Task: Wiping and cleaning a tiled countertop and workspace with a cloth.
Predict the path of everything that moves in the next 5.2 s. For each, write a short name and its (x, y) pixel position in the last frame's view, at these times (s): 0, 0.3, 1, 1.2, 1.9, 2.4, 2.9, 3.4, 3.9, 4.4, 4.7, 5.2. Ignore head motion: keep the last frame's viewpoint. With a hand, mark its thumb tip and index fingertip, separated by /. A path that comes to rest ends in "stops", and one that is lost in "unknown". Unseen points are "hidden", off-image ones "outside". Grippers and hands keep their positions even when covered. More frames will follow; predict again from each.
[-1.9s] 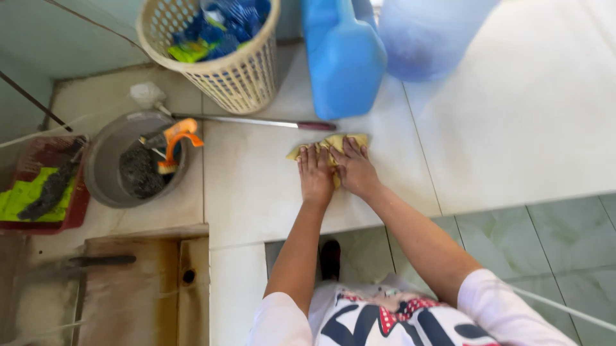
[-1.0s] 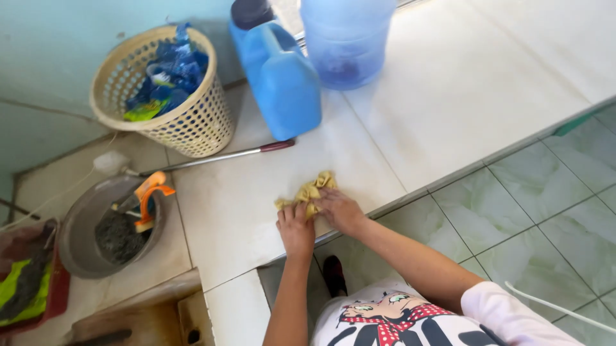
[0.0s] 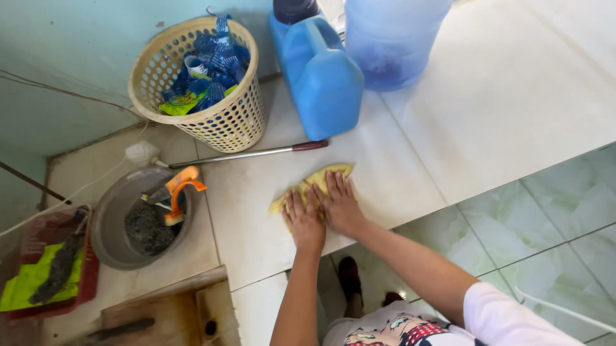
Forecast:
yellow cleaning cloth: (312, 185) (308, 174) (321, 242) (325, 228) (337, 166) (340, 183) (358, 224) (364, 187) (367, 170) (386, 249) (399, 291) (384, 216)
left hand: (320, 211)/(308, 189) (310, 193)/(303, 174) (316, 266)/(319, 249) (321, 247)/(323, 230) (333, 177)/(326, 161) (335, 193)/(335, 182) (353, 229)/(353, 218) (360, 207)/(362, 185) (364, 190)/(364, 176) (382, 271)/(385, 258) (394, 312)/(398, 295) (383, 244)/(383, 220)
right hand: (322, 208)/(316, 185) (318, 185)/(311, 170) (336, 261)/(333, 248) (341, 246)/(337, 230) (340, 178)/(330, 164) (351, 195)/(342, 184) (370, 234)/(360, 220) (370, 200)/(365, 179) (377, 183)/(368, 170) (402, 265)/(392, 255) (414, 306)/(406, 293) (389, 230)/(382, 209)

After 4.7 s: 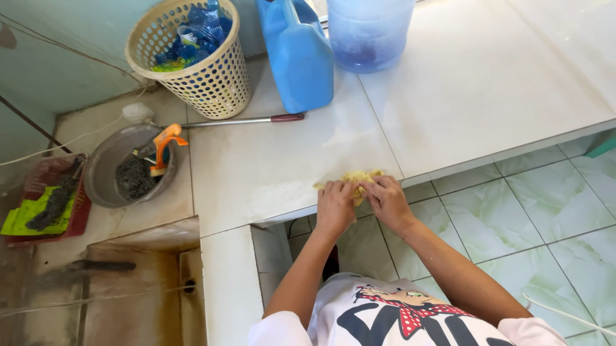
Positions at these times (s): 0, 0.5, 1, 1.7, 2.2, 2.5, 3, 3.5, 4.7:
yellow cleaning cloth: (356, 184) (356, 134) (350, 101) (346, 130) (312, 144) (298, 147) (294, 107) (291, 128) (263, 161)
left hand: (351, 203)/(355, 186) (352, 157)/(354, 134) (344, 117)/(351, 102) (336, 148)/(342, 133) (310, 168)/(317, 150) (307, 175)/(298, 149) (289, 124)/(294, 105) (280, 151)/(287, 138) (255, 182)/(259, 169)
right hand: (368, 196)/(361, 184) (360, 148)/(355, 129) (355, 111)/(349, 98) (353, 142)/(345, 130) (332, 159)/(320, 145) (311, 167)/(305, 147) (310, 119)/(298, 106) (305, 153)/(294, 140) (275, 179)/(264, 170)

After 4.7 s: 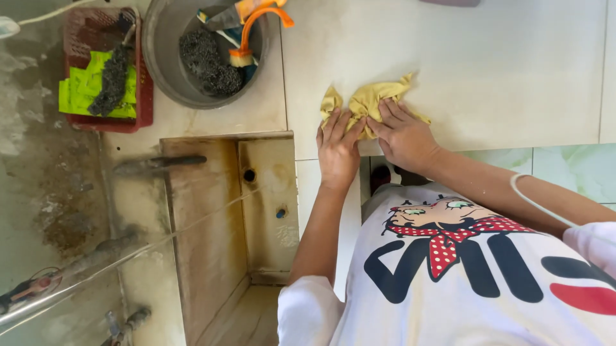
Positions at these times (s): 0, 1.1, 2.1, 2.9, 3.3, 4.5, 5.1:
yellow cleaning cloth: (371, 105) (342, 122) (340, 141) (376, 137) (517, 129) (601, 23) outside
left hand: (353, 136)/(363, 119) (329, 149)/(335, 134) (327, 169)/(333, 153) (366, 164)/(377, 144) (497, 153)/(518, 138) (570, 58)/(610, 24) (568, 86)/(613, 58)
right hand: (383, 138)/(370, 119) (357, 148)/(340, 132) (357, 163)/(338, 154) (405, 158)/(388, 147) (548, 162)/(533, 150) (609, 61)/(609, 25) outside

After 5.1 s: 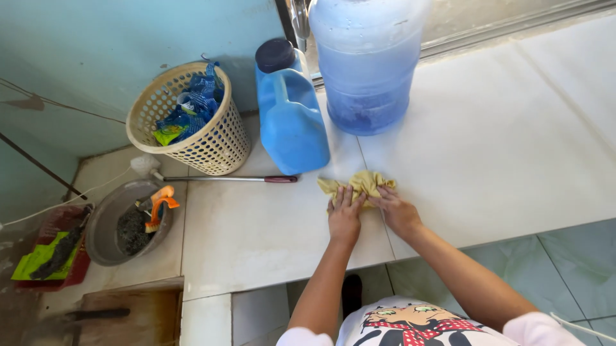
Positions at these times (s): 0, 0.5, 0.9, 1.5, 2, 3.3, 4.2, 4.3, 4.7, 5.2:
yellow cleaning cloth: (360, 187) (394, 238) (403, 210) (398, 144) (403, 185) (428, 152) (453, 206) (462, 231) (488, 240) (453, 218)
left hand: (352, 209)/(363, 193) (378, 259)/(394, 237) (398, 234)/(393, 208) (392, 154)/(388, 136) (397, 200)/(399, 185) (421, 164)/(421, 147) (451, 226)/(448, 210) (460, 254)/(458, 237) (489, 259)/(485, 241) (446, 229)/(439, 212)
right hand: (385, 206)/(370, 197) (427, 252)/(402, 240) (403, 236)/(397, 210) (400, 152)/(392, 139) (414, 198)/(410, 189) (423, 163)/(420, 144) (464, 222)/(452, 206) (475, 247)/(461, 231) (502, 250)/(486, 237) (454, 231)/(443, 213)

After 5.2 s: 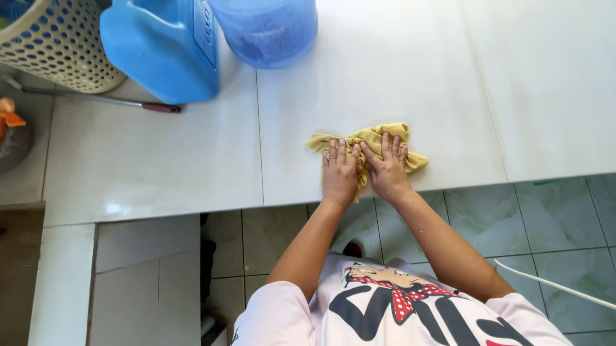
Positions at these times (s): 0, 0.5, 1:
yellow cleaning cloth: (369, 151) (378, 70) (376, 84)
left hand: (357, 161)/(355, 141) (374, 78)/(373, 59) (374, 105)/(369, 83)
right hand: (366, 164)/(360, 143) (377, 78)/(374, 60) (380, 101)/(374, 85)

